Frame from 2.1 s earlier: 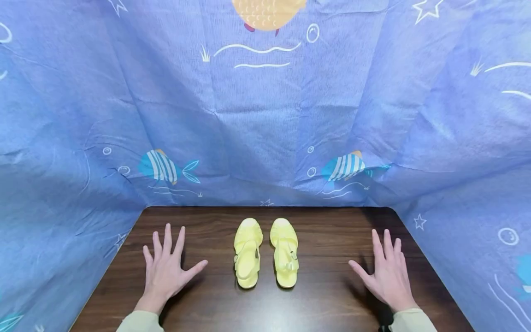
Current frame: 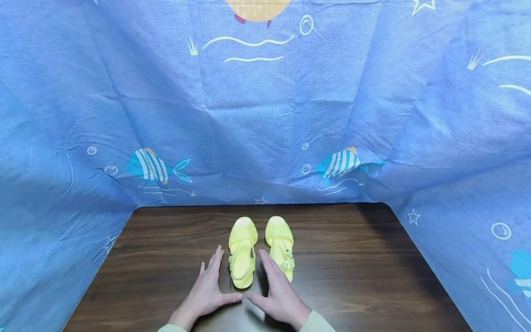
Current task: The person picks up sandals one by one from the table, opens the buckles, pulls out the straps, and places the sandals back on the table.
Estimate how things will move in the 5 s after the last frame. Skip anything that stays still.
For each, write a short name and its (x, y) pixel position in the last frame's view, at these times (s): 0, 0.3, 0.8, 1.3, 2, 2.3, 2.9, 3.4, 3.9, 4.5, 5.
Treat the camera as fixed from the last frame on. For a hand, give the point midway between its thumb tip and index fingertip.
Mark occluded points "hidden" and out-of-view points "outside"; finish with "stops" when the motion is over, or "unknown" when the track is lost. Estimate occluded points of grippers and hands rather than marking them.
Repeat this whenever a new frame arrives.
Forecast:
yellow sandal: (242, 252) (242, 252) (242, 252) (242, 253) (242, 262) (241, 267) (241, 277) stops
left hand: (231, 273) (235, 273) (238, 273) (238, 275) (237, 286) (236, 291) (236, 305) (234, 311) (224, 301) (229, 293) (229, 298)
right hand: (253, 274) (250, 274) (245, 271) (245, 273) (244, 286) (242, 293) (242, 303) (243, 310) (250, 300) (239, 283) (221, 292)

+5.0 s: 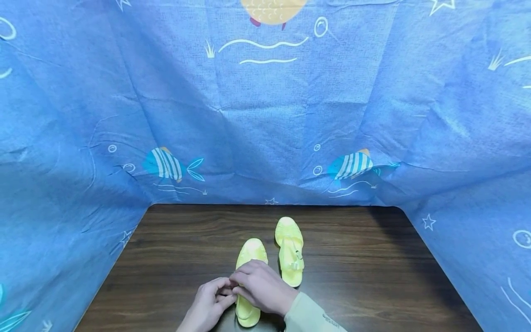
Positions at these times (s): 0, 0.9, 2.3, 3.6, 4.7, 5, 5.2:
right hand: (231, 290) (240, 295) (248, 299) (239, 300) stops

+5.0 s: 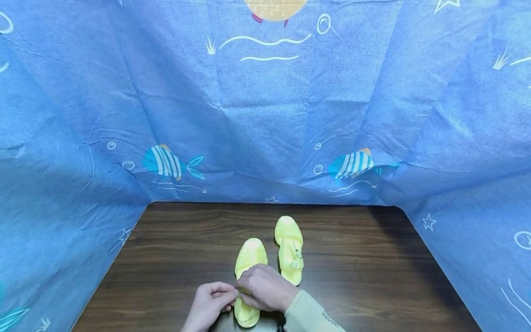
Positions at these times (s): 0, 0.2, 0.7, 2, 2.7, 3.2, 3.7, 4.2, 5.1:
right hand: (238, 299) (238, 298) (237, 297) (235, 289) (241, 288) stops

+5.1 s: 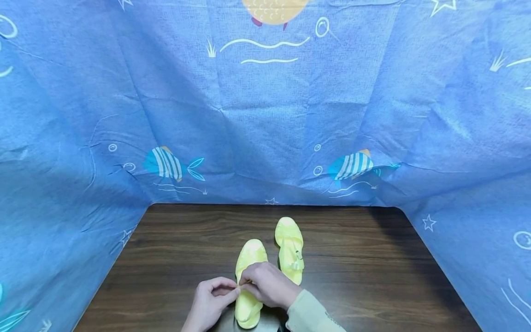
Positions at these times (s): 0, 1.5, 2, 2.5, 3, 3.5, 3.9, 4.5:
left hand: (238, 292) (239, 292) (239, 291) (238, 290) (238, 289) (237, 287) (237, 295) (240, 308)
right hand: (240, 292) (242, 291) (253, 283) (243, 300) (243, 293) (250, 290) (254, 294) (257, 302)

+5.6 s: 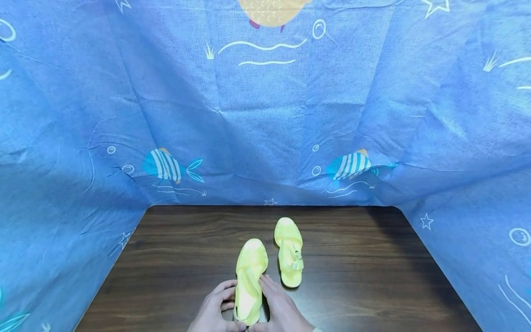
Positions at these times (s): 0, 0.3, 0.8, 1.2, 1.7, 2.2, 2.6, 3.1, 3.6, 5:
yellow sandal: (250, 280) (248, 274) (246, 262) (245, 256) stops
left hand: (244, 309) (243, 303) (242, 291) (240, 282) (240, 281) (239, 305) (260, 307) (278, 298) (285, 282) (285, 277)
right hand: (249, 304) (248, 297) (249, 284) (248, 278) (251, 275) (254, 300) (271, 311) (293, 301) (302, 282) (292, 275)

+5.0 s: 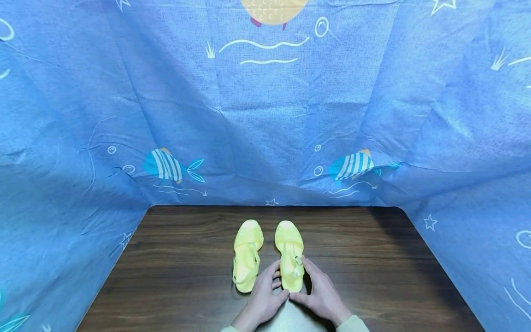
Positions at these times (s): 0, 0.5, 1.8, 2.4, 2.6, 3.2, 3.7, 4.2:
yellow sandal: (290, 256) (289, 267) (286, 285) stops
left hand: (286, 278) (285, 291) (280, 314) (276, 310) (272, 307) (288, 292) (293, 291) (295, 298)
right hand: (294, 277) (292, 289) (288, 311) (292, 312) (300, 304) (291, 296) (291, 296) (296, 302)

